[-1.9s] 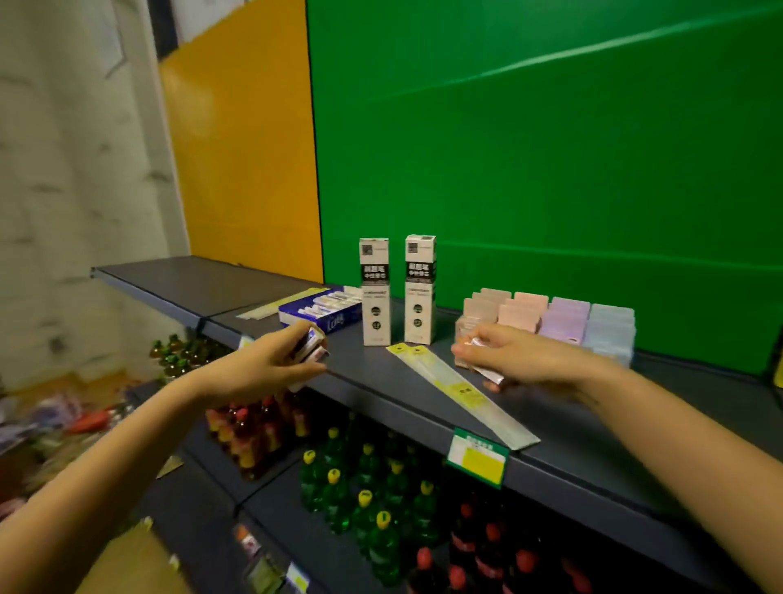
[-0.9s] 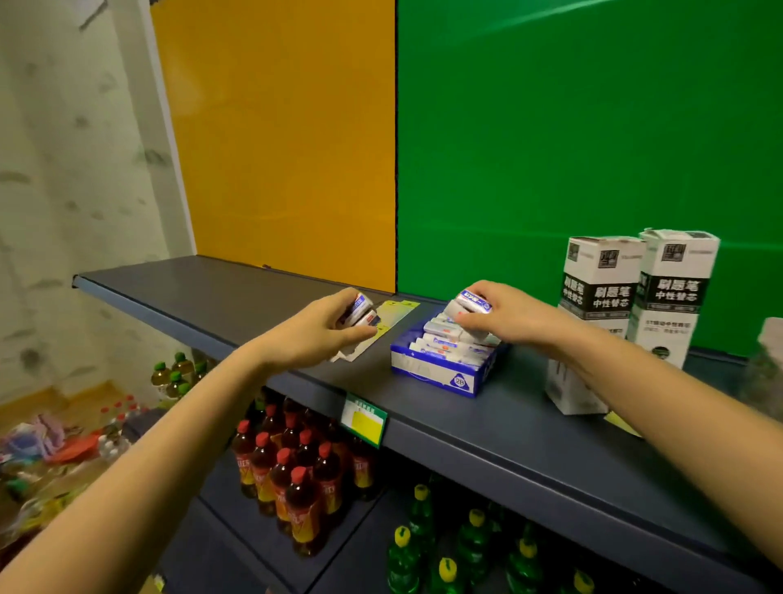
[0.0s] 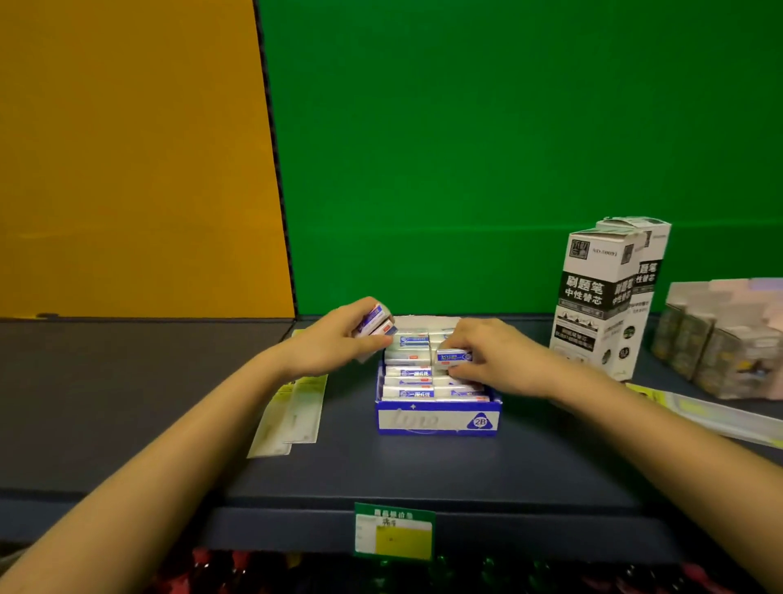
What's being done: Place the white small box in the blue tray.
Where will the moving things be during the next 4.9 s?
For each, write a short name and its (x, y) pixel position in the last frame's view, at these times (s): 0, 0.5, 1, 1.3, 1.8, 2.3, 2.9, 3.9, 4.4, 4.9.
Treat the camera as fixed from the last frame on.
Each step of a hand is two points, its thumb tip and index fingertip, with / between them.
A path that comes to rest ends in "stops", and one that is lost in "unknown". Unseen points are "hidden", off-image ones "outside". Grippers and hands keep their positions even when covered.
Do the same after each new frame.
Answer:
bunch of white and blue erasers: (374, 322) (364, 322) (357, 321) (360, 325) (359, 325) (388, 319) (404, 337) (411, 377) stops
white and blue eraser: (454, 358) (462, 350) (408, 348) (404, 363) stops
left hand: (394, 331)/(391, 321) (384, 329)/(380, 323) (376, 326)/(365, 325) (379, 330)/(366, 329) (378, 332)/(366, 335) (412, 332)/(404, 326) (417, 337)/(407, 351) (419, 372)/(420, 360) (429, 376)/(420, 374) (359, 345)/(368, 332)
right hand: (441, 364)/(430, 347) (448, 358)/(440, 349) (411, 352)/(395, 335) (401, 365)/(391, 347) (408, 367)/(398, 364) (399, 325)/(385, 302) (459, 359)/(461, 353) (461, 381)/(458, 375) (457, 377)/(442, 365) (441, 355)/(434, 358)

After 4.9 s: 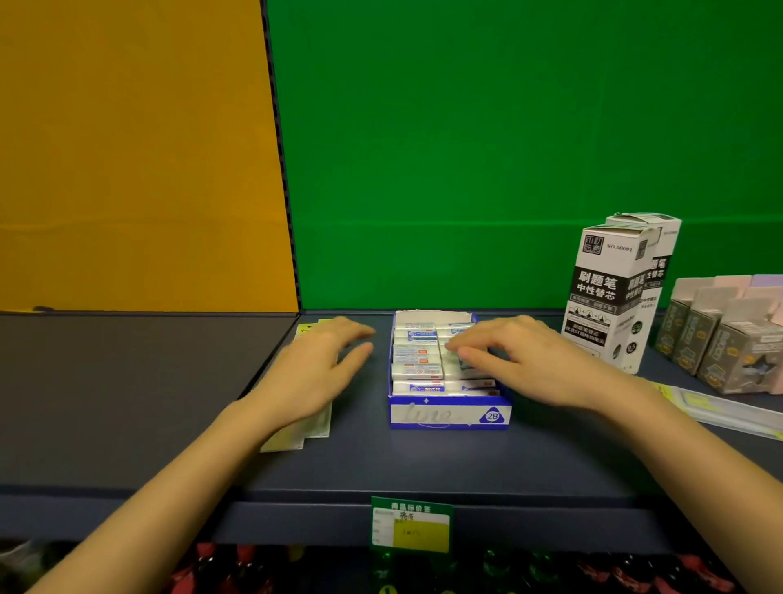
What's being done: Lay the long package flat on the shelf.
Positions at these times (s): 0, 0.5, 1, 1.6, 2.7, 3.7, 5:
long ruler in yellow-topped sleeve: (286, 431) (286, 431) (242, 402) (229, 404) (215, 329) outside outside
long ruler in yellow-topped sleeve: (321, 416) (321, 416) (308, 387) (305, 378) (418, 336) outside outside
left hand: (371, 339)/(378, 326) (301, 370)/(297, 357) (287, 374)/(279, 369) (281, 376)/(273, 372) (299, 306)/(301, 315) outside outside
right hand: (454, 349)/(444, 352) (303, 358)/(328, 351) (313, 381)/(330, 379) (315, 384)/(333, 368) (423, 338)/(417, 329) outside outside

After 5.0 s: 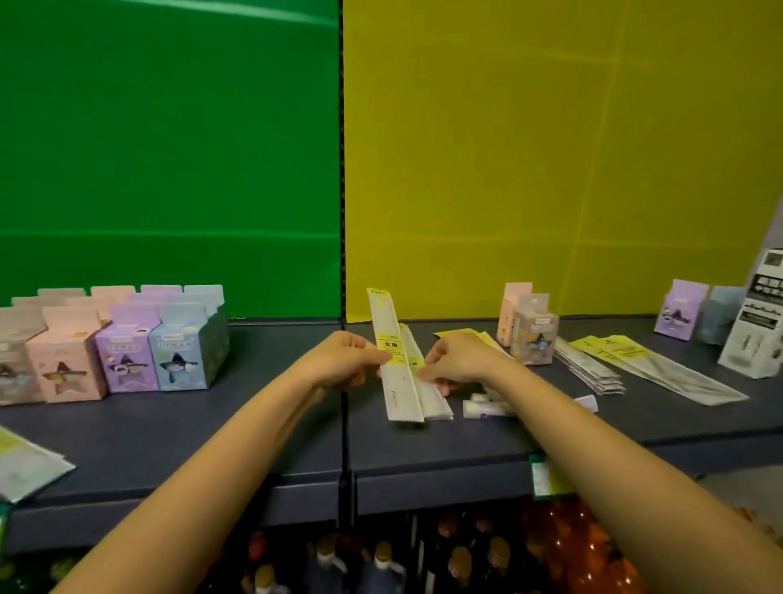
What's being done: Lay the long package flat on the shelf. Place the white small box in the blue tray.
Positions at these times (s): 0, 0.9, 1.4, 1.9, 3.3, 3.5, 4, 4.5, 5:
long ruler in yellow-topped sleeve: (393, 355) (414, 370) (426, 370) (436, 372) (436, 372) (436, 372) hidden hidden hidden
pair of white and blue erasers: (487, 408) (487, 408) (487, 408) (489, 406) (174, 376) outside hidden outside outside
pair of white and blue erasers: (580, 403) (580, 403) (580, 403) (612, 396) (449, 369) (261, 400) outside outside outside
left hand: (392, 354)/(390, 368) (402, 347)/(393, 350) (425, 367)/(421, 355) (512, 414)/(505, 372) (216, 382)/(200, 374) outside unknown
right hand: (416, 371)/(425, 376) (434, 348)/(421, 351) (446, 355)/(425, 344) (572, 414)/(537, 379) (388, 369)/(378, 361) (241, 400)/(241, 388) outside outside outside

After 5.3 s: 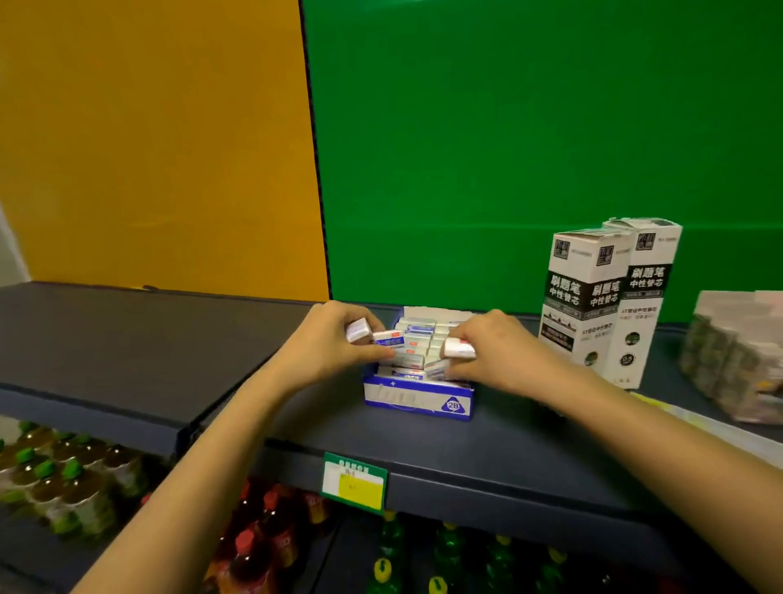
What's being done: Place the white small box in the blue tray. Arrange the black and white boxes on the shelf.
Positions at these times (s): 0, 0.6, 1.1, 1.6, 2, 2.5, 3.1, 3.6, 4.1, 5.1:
pair of white and blue erasers: (374, 336) (390, 347) (395, 356) (391, 352) (378, 335) (387, 343) (399, 366) (401, 371) stops
pair of white and blue erasers: (453, 354) (461, 364) (464, 363) (462, 364) (460, 351) (437, 365) (437, 372) stops
tall black and white refill box: (640, 303) (640, 303) (640, 303) (640, 303) (640, 303) (640, 303) (640, 303) (640, 303) (640, 303) (622, 308)
left hand: (398, 350)/(390, 341) (401, 361)/(400, 343) (400, 367)/(408, 352) (409, 369)/(406, 361) (401, 348)/(398, 347) (394, 342)/(404, 338) (400, 367)/(411, 353) (404, 370)/(401, 375) (404, 368)/(387, 381) (599, 351)/(560, 308)
right hand: (438, 371)/(442, 359) (442, 373)/(441, 363) (440, 369)/(442, 358) (439, 371)/(442, 363) (423, 363)/(442, 357) (424, 368)/(415, 346) (435, 374)/(427, 363) (463, 368)/(439, 371) (465, 375)/(436, 370) (602, 341)/(606, 299)

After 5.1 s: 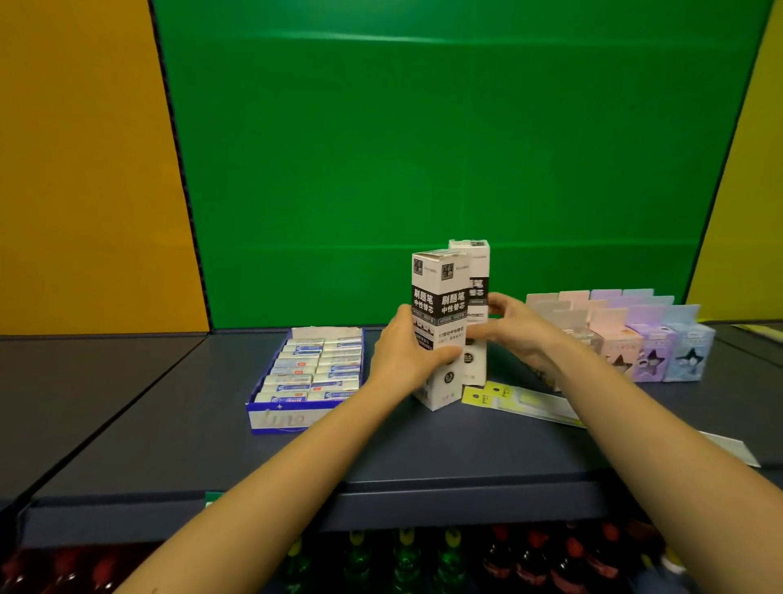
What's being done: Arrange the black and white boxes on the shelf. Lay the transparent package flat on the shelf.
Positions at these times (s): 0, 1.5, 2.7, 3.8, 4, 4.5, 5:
tall black and white refill box: (439, 328) outside outside outside stops
tall black and white refill box: (473, 312) hidden outside outside stops
left hand: (458, 349)/(428, 317) outside outside outside outside outside outside
right hand: (461, 341)/(463, 306) outside outside outside outside outside outside

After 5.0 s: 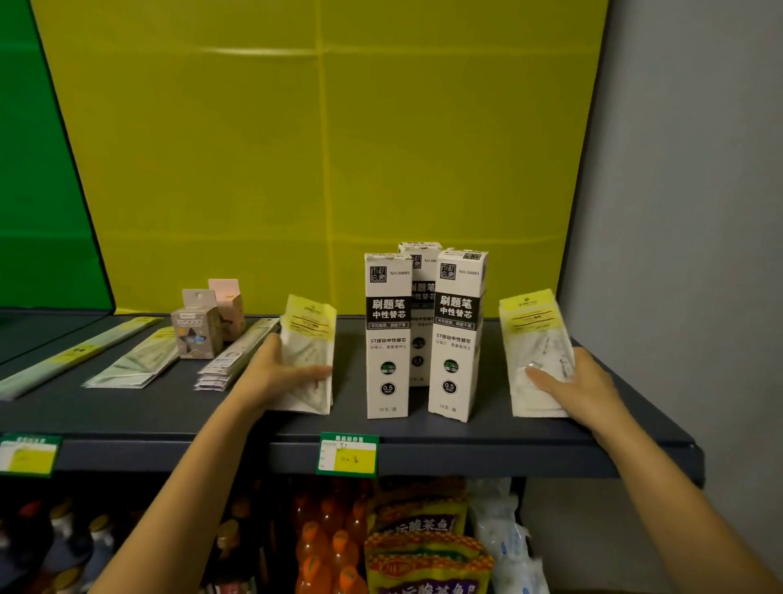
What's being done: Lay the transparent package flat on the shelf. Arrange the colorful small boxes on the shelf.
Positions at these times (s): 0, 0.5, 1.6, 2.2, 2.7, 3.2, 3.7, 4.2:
clear set-square packs with yellow tops: (305, 355) (111, 347) (61, 349) (125, 354) (142, 363) (150, 363) stops
clear set-square packs with yellow tops: (538, 354) (565, 280) (150, 309) (136, 333) (145, 357) stops
small gray box with star window: (197, 328) (197, 328) (197, 328) (197, 328) (197, 328) (197, 328) (206, 300) (244, 282)
left hand: (331, 369)/(304, 348) (141, 355)/(127, 335) (32, 348)/(44, 336) (110, 330)/(140, 339) (121, 332)/(139, 327) (137, 305)/(154, 300) (182, 307)/(186, 296) (212, 308)/(220, 293)
right hand: (524, 365)/(547, 357) (548, 294)/(553, 268) (161, 312)/(145, 311) (135, 331)/(150, 323) (127, 345)/(163, 337) (168, 330)/(220, 287) (175, 302)/(199, 278) (216, 273)/(241, 250)

